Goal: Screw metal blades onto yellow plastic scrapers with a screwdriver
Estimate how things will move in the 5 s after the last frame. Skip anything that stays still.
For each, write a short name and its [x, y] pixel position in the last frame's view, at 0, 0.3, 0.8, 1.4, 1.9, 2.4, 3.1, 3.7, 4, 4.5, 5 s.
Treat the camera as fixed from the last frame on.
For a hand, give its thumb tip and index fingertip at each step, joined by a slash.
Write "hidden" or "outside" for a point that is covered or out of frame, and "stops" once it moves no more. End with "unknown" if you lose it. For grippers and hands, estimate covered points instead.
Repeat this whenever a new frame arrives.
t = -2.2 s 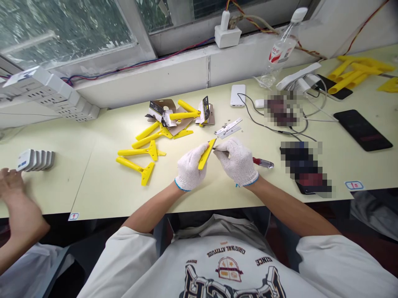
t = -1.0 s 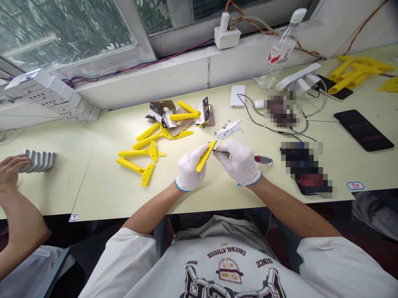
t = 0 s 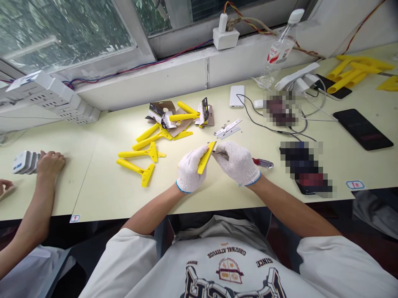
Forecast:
yellow plastic scraper with metal blade: [205, 159] [205, 159] [205, 159] [205, 160] [205, 160] [204, 159] [204, 156] [201, 152] [201, 152] [196, 156] [197, 159]
left hand: [205, 159]/[208, 148] [204, 159]/[206, 148] [204, 159]/[208, 148] [203, 161]/[207, 149] [204, 160]/[208, 148] [204, 160]/[207, 149] [204, 157]/[207, 146] [202, 153]/[206, 144] [202, 154]/[207, 144] [205, 159]/[205, 158] [208, 163]/[208, 163]
right hand: [214, 153]/[217, 152] [214, 153]/[215, 152] [214, 153]/[217, 153] [214, 154]/[215, 154] [215, 153]/[216, 154] [214, 153]/[215, 151] [214, 151]/[215, 149] [216, 151]/[216, 149] [216, 150]/[215, 148] [219, 145]/[221, 141] [218, 152]/[218, 152]

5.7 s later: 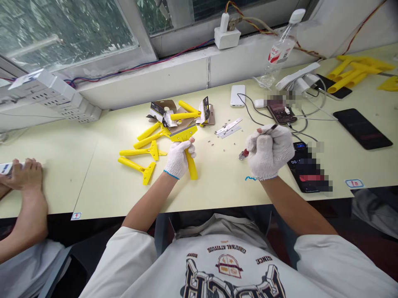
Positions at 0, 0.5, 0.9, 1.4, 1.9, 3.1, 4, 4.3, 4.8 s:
yellow plastic scraper with metal blade: [187, 148] [187, 148] [180, 143] [185, 144] [188, 143] [194, 158] [186, 143] [189, 145] [190, 146]
screwdriver with red and clear handle: [259, 139] [239, 144] [228, 147] [222, 149] [224, 151] [223, 164] [225, 149] stops
left hand: [193, 144]/[188, 139] [194, 144]/[190, 140] [186, 142]/[187, 143] [192, 146]/[196, 146] [192, 146]/[198, 141] [207, 159]/[207, 150] [190, 145]/[193, 137] stops
right hand: [262, 135]/[257, 134] [231, 139]/[225, 142] [221, 146]/[215, 136] [211, 152]/[211, 140] [216, 150]/[210, 138] [210, 158]/[207, 155] [217, 148]/[213, 145] stops

